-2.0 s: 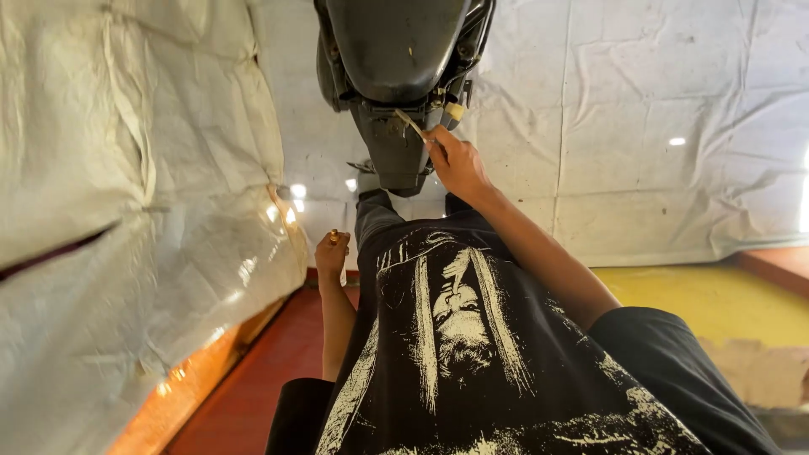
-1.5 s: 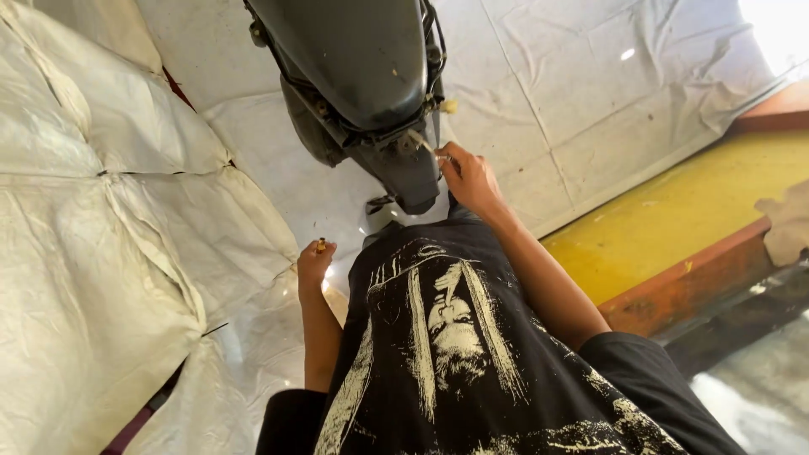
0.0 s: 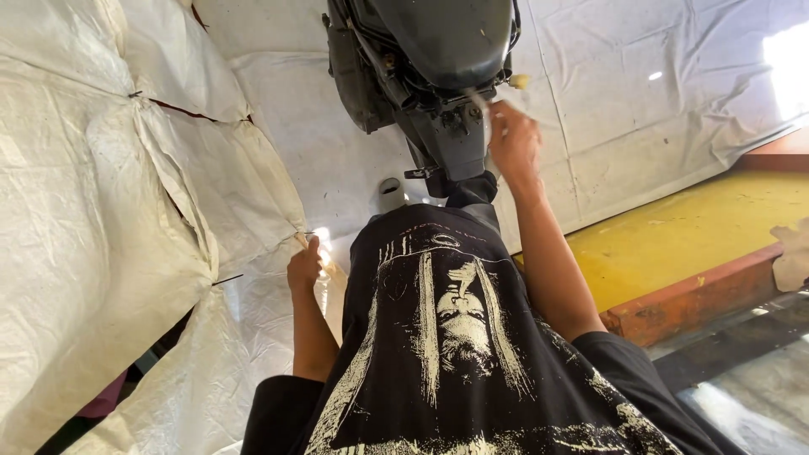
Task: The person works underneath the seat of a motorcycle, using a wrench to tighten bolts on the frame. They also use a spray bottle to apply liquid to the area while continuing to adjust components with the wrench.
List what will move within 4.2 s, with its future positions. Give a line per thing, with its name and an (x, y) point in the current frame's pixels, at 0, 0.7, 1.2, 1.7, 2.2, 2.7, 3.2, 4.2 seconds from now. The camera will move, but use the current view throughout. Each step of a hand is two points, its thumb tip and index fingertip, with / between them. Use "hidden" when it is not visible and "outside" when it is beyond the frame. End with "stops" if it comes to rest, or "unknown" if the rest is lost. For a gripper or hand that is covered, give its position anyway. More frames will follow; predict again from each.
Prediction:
small pale toothbrush-like tool: (480, 104) (477, 102) (449, 111) (452, 103) stops
left hand: (317, 238)/(321, 263) (332, 220)/(332, 239) (331, 238)/(331, 258) (319, 235)/(322, 254) (327, 243)/(329, 262) (334, 240)/(334, 259) (344, 234)/(344, 253) (342, 243)/(345, 263)
right hand: (496, 114)/(482, 115) (487, 119)/(477, 116) (474, 121)/(463, 122) (480, 113)/(474, 113) (481, 113)/(473, 115) (480, 114)/(474, 115) (476, 112)/(471, 113) (485, 110)/(475, 108)

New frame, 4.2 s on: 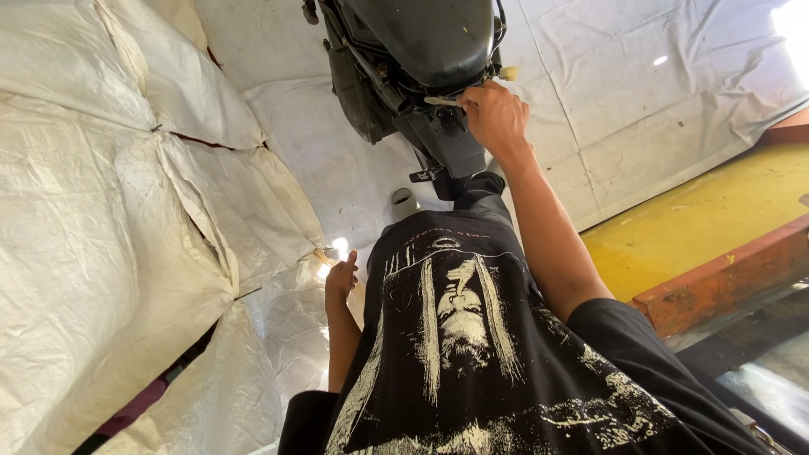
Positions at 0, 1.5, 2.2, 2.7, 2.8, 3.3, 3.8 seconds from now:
small pale toothbrush-like tool: (442, 102) (489, 83) (490, 92) (487, 96) (486, 94) (488, 91) (486, 84)
left hand: (353, 252)/(358, 272) (406, 235)/(414, 253) (455, 171)/(455, 180) (494, 122)/(492, 138) (496, 122)/(490, 143) (450, 215)/(457, 236) (448, 228)/(453, 247)
right hand: (475, 105)/(466, 105) (504, 96)/(496, 97) (502, 115)/(494, 111) (495, 114)/(488, 113) (496, 117)/(490, 118) (492, 103)/(488, 103) (491, 102)/(487, 105)

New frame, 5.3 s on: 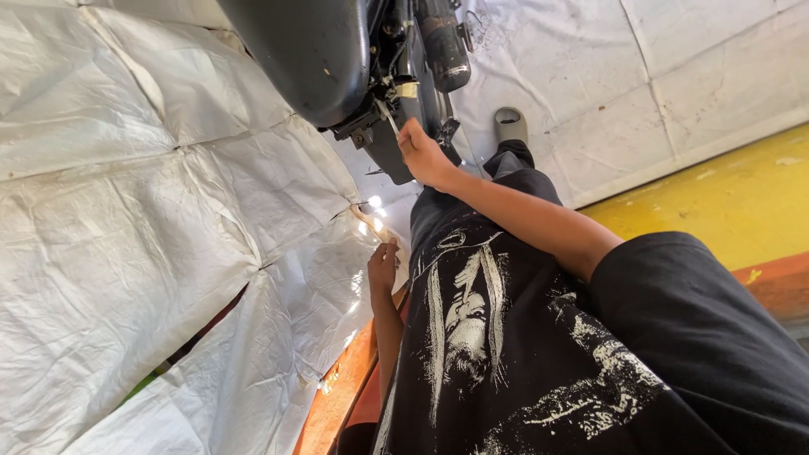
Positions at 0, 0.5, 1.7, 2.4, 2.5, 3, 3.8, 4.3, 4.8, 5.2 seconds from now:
small pale toothbrush-like tool: (388, 116) (389, 111) (360, 130) (349, 149) (342, 156) (334, 157) (337, 140) (334, 130) (349, 132) (346, 146)
left hand: (394, 239)/(399, 252) (381, 234)/(387, 246) (328, 231)/(338, 241) (324, 235)/(332, 245) (323, 235)/(331, 245) (318, 236)/(327, 246) (320, 241)/(331, 251) (328, 246)/(338, 255) (331, 249)/(342, 258) (322, 239)/(333, 248)
right hand: (401, 136)/(399, 141) (402, 132)/(398, 132) (369, 150)/(366, 151) (362, 166)/(363, 169) (356, 175)/(359, 177) (347, 175)/(353, 174) (352, 155)/(364, 161) (350, 137)/(355, 144) (362, 148)/(379, 149) (360, 159)/(373, 162)

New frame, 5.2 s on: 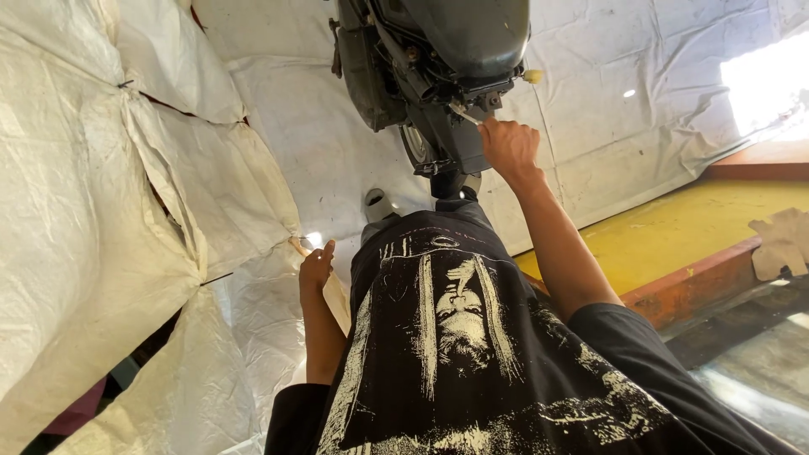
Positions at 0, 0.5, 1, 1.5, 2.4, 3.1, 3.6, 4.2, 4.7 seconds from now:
small pale toothbrush-like tool: (465, 115) (469, 115) (474, 117) (491, 113) (497, 111) (493, 108) (476, 108) (473, 107) (505, 104)
left hand: (334, 242)/(332, 259) (340, 251)/(338, 269) (349, 254)/(346, 273) (381, 265)/(379, 285) (409, 267)/(403, 287) (413, 253)/(406, 273) (394, 216)/(387, 236) (366, 132)/(359, 153) (393, 101)/(388, 124)
right hand: (483, 128)/(491, 135) (486, 127)/(493, 133) (491, 126)/(496, 127) (507, 116)/(510, 121) (513, 115)/(511, 119) (507, 121)/(506, 125) (485, 134)/(480, 141) (476, 125)/(464, 132) (504, 122)/(492, 131)

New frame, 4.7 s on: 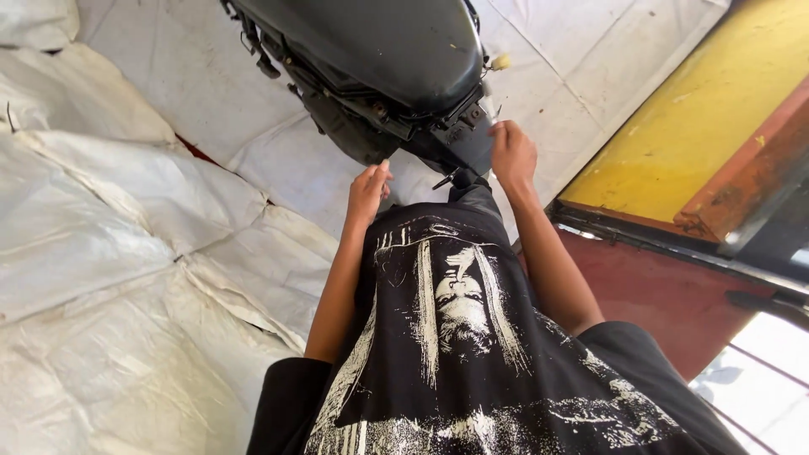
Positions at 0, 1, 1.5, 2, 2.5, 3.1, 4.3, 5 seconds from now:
small pale toothbrush-like tool: (489, 107) (431, 155) (410, 132) (415, 137) (417, 134) (408, 130) (419, 132) (426, 135)
left hand: (387, 164)/(392, 181) (365, 172)/(367, 190) (299, 217)/(323, 232) (311, 242)/(323, 259) (321, 240)/(327, 257) (326, 244)/(330, 262) (330, 251)/(329, 268) (329, 275)/(333, 291)
right hand: (497, 126)/(489, 136) (441, 172)/(442, 170) (432, 151)/(426, 145) (431, 154)/(431, 152) (433, 151)/(434, 149) (423, 144)/(423, 140) (436, 150)/(433, 147) (440, 148)/(433, 143)

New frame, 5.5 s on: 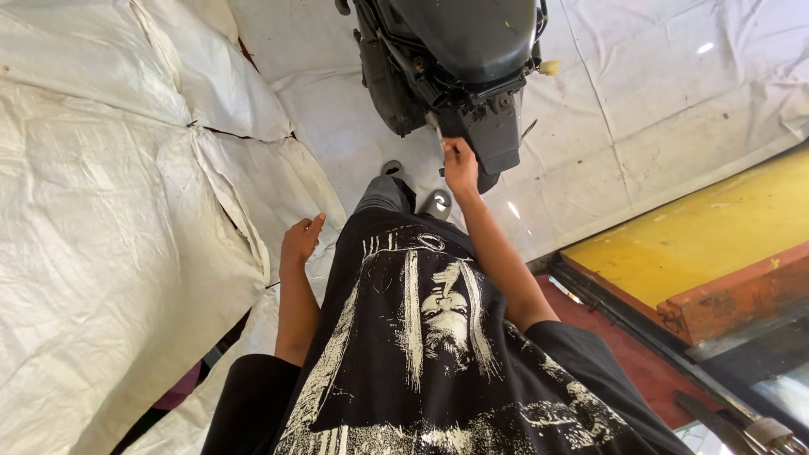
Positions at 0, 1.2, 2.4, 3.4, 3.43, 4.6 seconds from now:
small pale toothbrush-like tool: (437, 131) (432, 90) (414, 80) (430, 73) (424, 82) (419, 72)
left hand: (324, 216)/(320, 234) (336, 110)/(333, 128) (347, 66)/(335, 89) (262, 95)/(262, 118) (261, 94)/(261, 118) (264, 105)/(265, 127)
right hand: (448, 146)/(442, 144) (434, 105)/(437, 113) (410, 99)/(412, 107) (430, 95)/(428, 103) (429, 97)/(426, 105) (425, 90)/(428, 104)

